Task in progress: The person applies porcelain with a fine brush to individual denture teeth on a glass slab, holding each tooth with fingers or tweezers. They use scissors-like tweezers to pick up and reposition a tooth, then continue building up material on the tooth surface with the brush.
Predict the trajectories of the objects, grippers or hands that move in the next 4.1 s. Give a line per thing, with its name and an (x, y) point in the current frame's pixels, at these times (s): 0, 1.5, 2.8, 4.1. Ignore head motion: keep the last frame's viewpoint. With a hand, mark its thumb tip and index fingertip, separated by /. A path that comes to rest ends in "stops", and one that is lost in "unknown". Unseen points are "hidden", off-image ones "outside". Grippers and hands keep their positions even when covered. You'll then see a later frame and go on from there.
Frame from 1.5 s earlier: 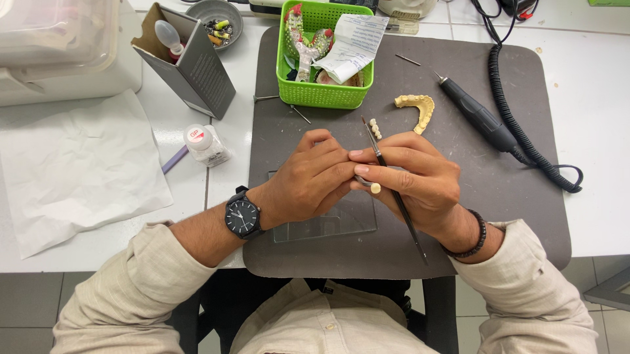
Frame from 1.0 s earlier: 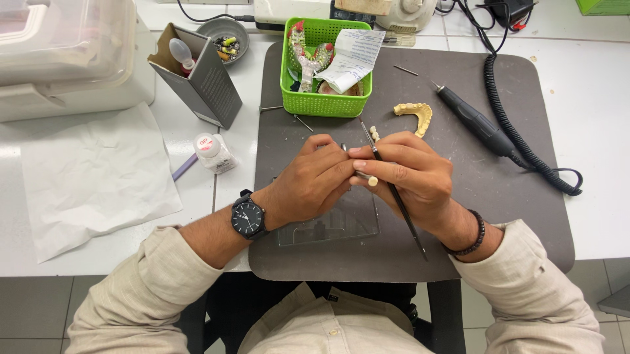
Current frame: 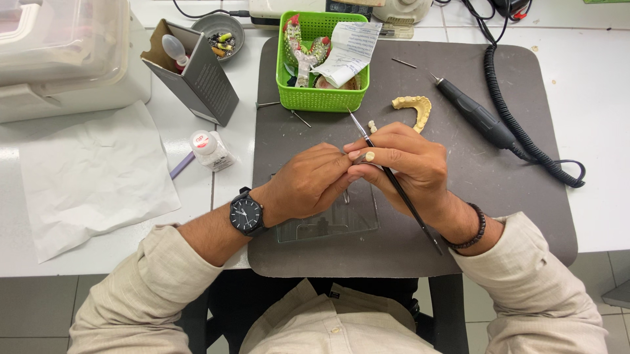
black fine-tipped brush: (397, 186) (395, 196) stops
steel scissor-like forceps: (352, 165) (358, 178) (358, 181) (358, 185)
small ivory denture tooth: (369, 156) (369, 189) (366, 193) (359, 201)
right hand: (351, 170)/(358, 154) (349, 185)/(361, 168) (348, 191)/(359, 172) (350, 193)/(357, 175)

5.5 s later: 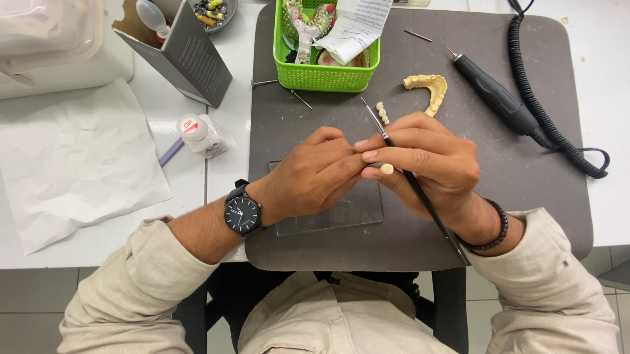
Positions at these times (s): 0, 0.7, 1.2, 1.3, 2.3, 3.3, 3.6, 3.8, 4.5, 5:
black fine-tipped brush: (415, 186) (416, 178) (411, 175) (411, 175) (426, 62) (393, 94) (398, 96) (527, 94) (505, 90) (526, 110)
steel scissor-like forceps: (368, 164) (372, 158) (368, 160) (367, 160) (351, 135) (354, 141) (352, 138) (338, 118) stops
small ivory denture tooth: (387, 169) (395, 154) (393, 162) (390, 162) (322, 74) (329, 82) (328, 82) (303, 73) (303, 70) (316, 86)
left hand: (364, 175)/(372, 160) (364, 173)/(367, 158) (363, 171)/(365, 155) (363, 170)/(365, 154) (353, 136)/(364, 125) (361, 149)/(370, 138) (359, 149)/(368, 136) (346, 123)/(353, 112) (344, 119)/(348, 106) (348, 126)/(350, 106)
right hand: (362, 170)/(369, 153) (367, 162)/(370, 148) (364, 167)/(367, 148) (365, 166)/(367, 148) (413, 74)/(416, 64) (403, 90)/(395, 79) (409, 91)/(407, 78) (448, 70)/(436, 60) (498, 52)/(461, 53) (435, 96)/(477, 89)

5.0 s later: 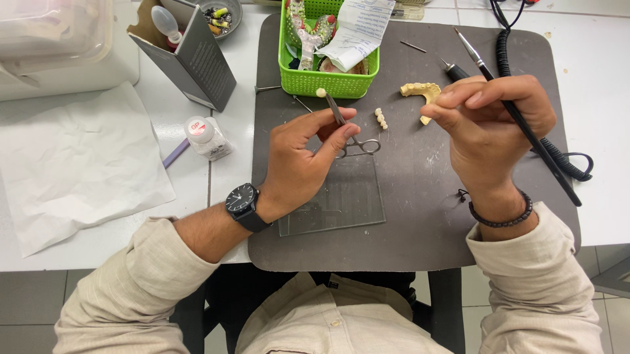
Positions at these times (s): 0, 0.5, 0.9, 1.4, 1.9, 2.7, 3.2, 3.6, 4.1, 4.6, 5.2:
black fine-tipped brush: (516, 116) (498, 98) (492, 86) (469, 107) (397, 109) (500, 104) (405, 123) (403, 129) (399, 129) stops
steel scissor-like forceps: (341, 120) (331, 113) (335, 116) (350, 130) (366, 153) (346, 129) (357, 138) (360, 149) stops
small ivory denture tooth: (321, 92) (304, 81) (316, 86) (324, 84) (345, 101) (335, 99) (361, 130) (370, 146) (372, 136) (376, 139) (375, 147)
left hand: (350, 131)/(352, 111) (341, 119)/(341, 94) (346, 123)/(348, 100) (354, 139)/(366, 119) (368, 159)/(383, 144) (354, 139)/(365, 114) (356, 147)/(366, 123) (357, 157)/(365, 137) (358, 156)/(366, 136) (355, 154)/(368, 129) (352, 152)/(371, 129)
right hand: (432, 103)/(471, 97) (438, 80)/(426, 64) (453, 72)/(450, 62) (425, 88)/(427, 73) (410, 92)/(402, 81) (483, 76)/(476, 63) (359, 146)/(371, 120) (356, 153)/(368, 130) (359, 150)/(368, 132) (359, 147)/(365, 131) (360, 147)/(362, 135)

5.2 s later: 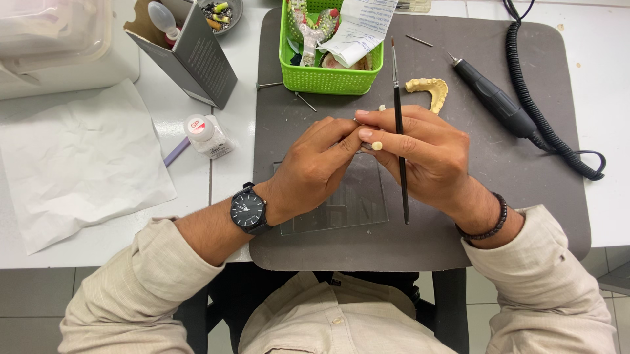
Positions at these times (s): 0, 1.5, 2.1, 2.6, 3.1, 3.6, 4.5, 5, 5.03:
black fine-tipped brush: (400, 130) (383, 132) (385, 131) (385, 134) (390, 136) stops
steel scissor-like forceps: (363, 146) (349, 136) (348, 130) (347, 131) (355, 136) (356, 135) (355, 146) stops
small ivory denture tooth: (377, 146) (349, 126) (354, 137) (355, 146) (371, 129) (377, 127) (366, 145) stops
left hand: (354, 150)/(372, 126) (351, 142)/(356, 128) (352, 144)/(359, 126) (352, 144)/(361, 126) (358, 147)/(357, 133) (359, 147)/(358, 134) stops
right hand: (362, 145)/(364, 133) (352, 139)/(353, 119) (355, 143)/(357, 129) (356, 147)/(353, 132) (360, 140)/(357, 126) (362, 138)/(358, 126) (360, 146)/(359, 133) stops

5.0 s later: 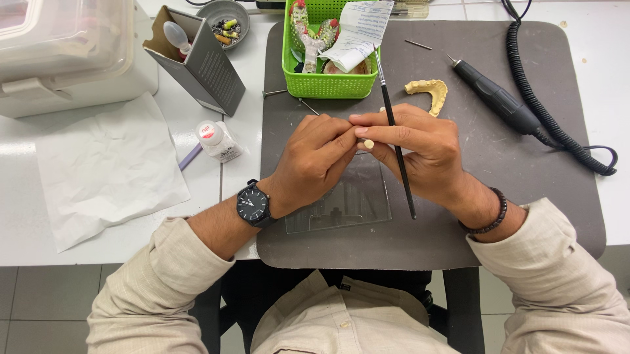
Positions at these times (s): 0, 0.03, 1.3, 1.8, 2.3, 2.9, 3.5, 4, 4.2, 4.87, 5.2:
black fine-tipped brush: (394, 131) (394, 131) (412, 110) (433, 122) (472, 91) (403, 108) (415, 113) (383, 138) (384, 138) (392, 152) (389, 151)
steel scissor-like forceps: (358, 146) (358, 146) (325, 105) (322, 100) (357, 135) (369, 151) (351, 126) (362, 153) (360, 152) (368, 150) (367, 153)
small ivory denture tooth: (369, 145) (369, 145) (279, 63) (270, 59) (328, 83) (345, 96) (364, 91) (380, 173) (378, 165) (383, 134) (385, 144)
left hand: (360, 147)/(362, 133) (359, 147)/(362, 134) (311, 93)/(331, 97) (329, 105)/(347, 105) (361, 147)/(378, 151) (371, 164)/(387, 166) (359, 139)/(363, 108) (362, 160)/(367, 138) (363, 162)/(366, 142) (367, 168)/(366, 152) (367, 168)/(364, 155)
right hand: (361, 144)/(360, 130) (361, 144)/(360, 131) (379, 111)/(385, 85) (398, 107)/(397, 84) (411, 96)/(439, 66) (409, 98)/(400, 82) (376, 124)/(385, 97) (355, 160)/(358, 142) (354, 162)/(358, 142) stops

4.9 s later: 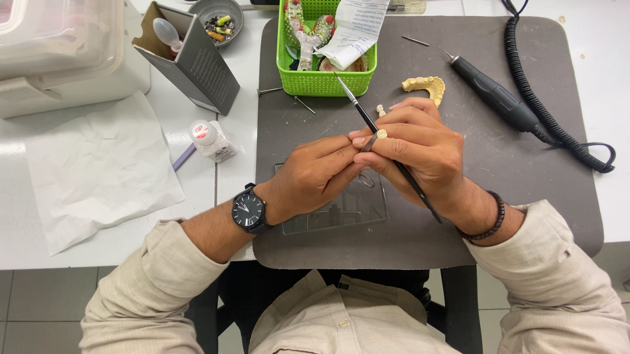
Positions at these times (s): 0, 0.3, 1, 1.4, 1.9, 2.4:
black fine-tipped brush: (390, 152) (388, 151) (386, 149) (385, 150) (385, 125) (430, 88)
steel scissor-like forceps: (366, 149) (365, 153) (363, 157) (363, 160) (354, 119) (333, 106)
small ivory denture tooth: (381, 134) (383, 143) (385, 159) (382, 168) (370, 120) (343, 112)
left hand: (364, 167)/(364, 151) (365, 168)/(362, 155) (363, 166)/(365, 148) (362, 165)/(366, 147) (351, 133)/(354, 109) (334, 108)/(353, 100)
right hand: (355, 159)/(360, 145) (354, 163)/(359, 147) (353, 166)/(357, 146) (353, 166)/(356, 148) (362, 135)/(362, 113) (373, 112)/(387, 76)

